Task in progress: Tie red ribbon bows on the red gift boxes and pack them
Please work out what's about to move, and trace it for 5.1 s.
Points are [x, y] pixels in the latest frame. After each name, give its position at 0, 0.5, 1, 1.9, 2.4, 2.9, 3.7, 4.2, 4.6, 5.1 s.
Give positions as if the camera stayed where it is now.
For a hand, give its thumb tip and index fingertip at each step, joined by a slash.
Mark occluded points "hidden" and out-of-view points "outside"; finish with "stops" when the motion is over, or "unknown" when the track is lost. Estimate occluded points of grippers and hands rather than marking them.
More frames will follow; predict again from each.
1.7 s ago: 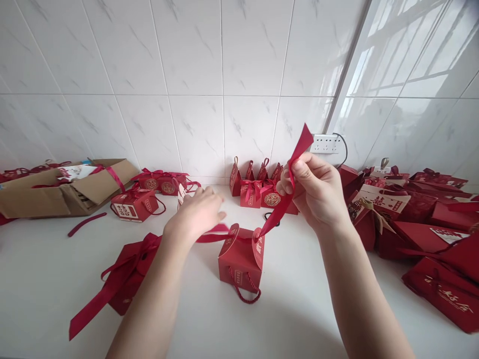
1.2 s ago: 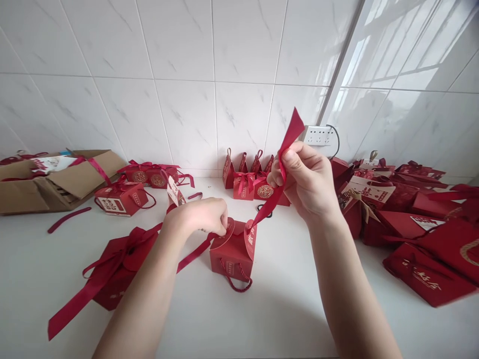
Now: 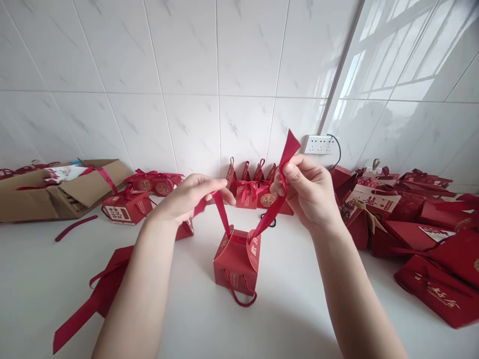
red gift box with ribbon and rope handles: [237, 261] [233, 270] [243, 275] [240, 276] [240, 276] [241, 274] [244, 273] [245, 270] [245, 274] [240, 274]
left hand: [229, 182]/[225, 203] [243, 183]/[260, 158] [255, 182]/[259, 151] [238, 164]/[250, 168] [249, 184]/[264, 182] [250, 181]/[261, 179] [206, 192]/[213, 190] [172, 250]/[178, 241] [228, 250]/[221, 271] [219, 255]/[210, 267]
right hand: [285, 163]/[286, 174] [281, 159]/[279, 170] [264, 170]/[261, 178] [260, 194]/[260, 201] [242, 198]/[240, 190] [250, 192]/[243, 183] [285, 186]/[297, 183] [317, 241]/[327, 242] [258, 239]/[258, 253] [262, 260]/[272, 265]

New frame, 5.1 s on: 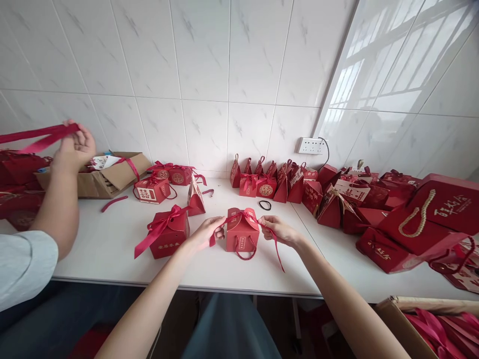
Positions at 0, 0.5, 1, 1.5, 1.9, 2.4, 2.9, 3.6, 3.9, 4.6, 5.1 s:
red gift box with ribbon and rope handles: [242, 230] [245, 244] [246, 255] [245, 267] stops
left hand: [228, 217]/[221, 227] [220, 231]/[208, 239] [229, 235]/[222, 249] [227, 252]/[210, 258] [232, 251]/[227, 246] [234, 241]/[225, 254] [246, 228]/[242, 237] [233, 244]/[234, 244] [236, 246]/[237, 241] [244, 241]/[242, 243] [245, 238]/[241, 242]
right hand: [258, 220]/[264, 227] [274, 231]/[280, 235] [267, 239]/[267, 254] [268, 258]/[278, 266] [246, 245]/[248, 249] [242, 241]/[243, 235] [239, 245]/[243, 243] [245, 241]/[250, 241] [245, 242]/[249, 242] [250, 240]/[250, 241] [253, 241]/[253, 245]

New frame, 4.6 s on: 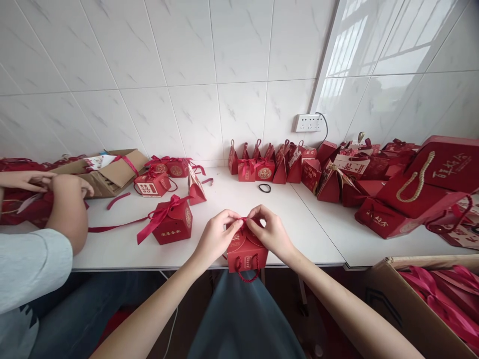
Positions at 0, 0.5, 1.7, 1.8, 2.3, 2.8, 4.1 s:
left hand: [242, 221]/[240, 223] [243, 218]/[239, 223] [232, 229]/[228, 238] [233, 228]/[228, 239] [232, 227]/[227, 238] [231, 227]/[229, 238] [236, 231]/[244, 220]
right hand: [247, 220]/[248, 221] [250, 221]/[251, 224] [261, 220]/[272, 231] [256, 228]/[273, 239] [256, 230]/[266, 237] [264, 232]/[272, 236] [259, 211]/[262, 228]

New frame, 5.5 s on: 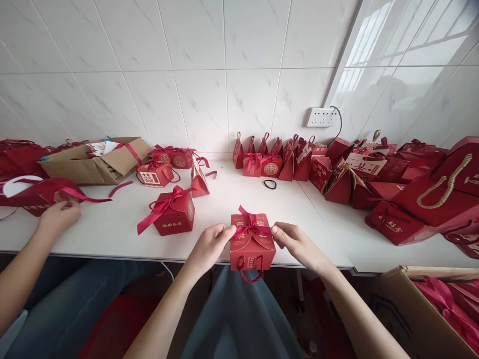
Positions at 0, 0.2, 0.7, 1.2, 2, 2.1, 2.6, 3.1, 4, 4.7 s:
red gift box with ribbon and rope handles: [251, 242] [252, 244] [253, 243] [254, 243] [261, 232] [261, 233] [261, 234] [256, 239] stops
left hand: [233, 225]/[219, 243] [236, 227]/[227, 241] [234, 228]/[226, 242] [221, 218]/[229, 219] [242, 243]/[249, 259] [247, 258]/[250, 280] [233, 242]/[231, 254] [261, 213]/[261, 218] [259, 223]/[258, 226] [258, 218]/[257, 217]
right hand: [269, 227]/[281, 244] [266, 225]/[277, 241] [272, 225]/[284, 235] [271, 244]/[278, 229] [271, 242]/[289, 211] [273, 241]/[295, 209] [283, 234]/[285, 203] [274, 238]/[277, 269] [275, 253]/[286, 280] [240, 283]/[260, 303]

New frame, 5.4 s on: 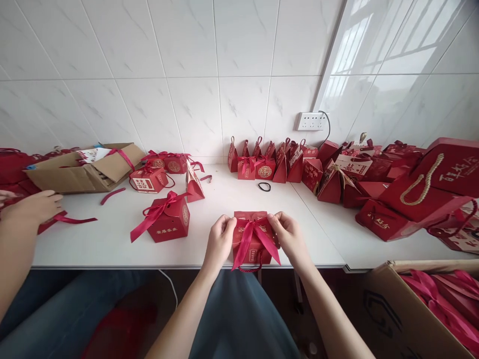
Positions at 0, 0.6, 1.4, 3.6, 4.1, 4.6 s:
red gift box with ribbon and rope handles: [252, 237] [254, 239] [260, 238] hidden [289, 236] [261, 246]
left hand: [235, 217]/[227, 232] [232, 214]/[236, 229] [240, 230]/[243, 229] unknown
right hand: [269, 212]/[276, 228] [283, 234]/[275, 221] [266, 252]/[283, 207] unknown

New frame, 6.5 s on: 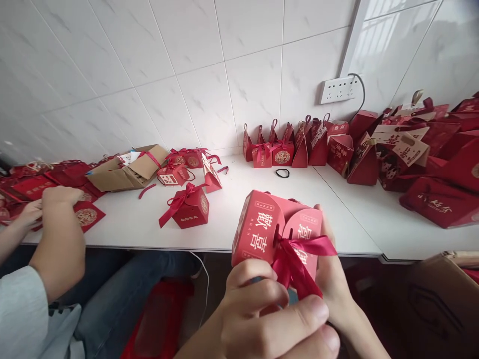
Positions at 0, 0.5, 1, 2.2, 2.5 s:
red gift box with ribbon and rope handles: [277, 242] [274, 245] hidden [405, 264] [401, 267]
left hand: [307, 310]/[329, 335] [302, 314]/[324, 354] [247, 224]/[254, 223] [320, 284]/[324, 265] [323, 251]/[325, 238]

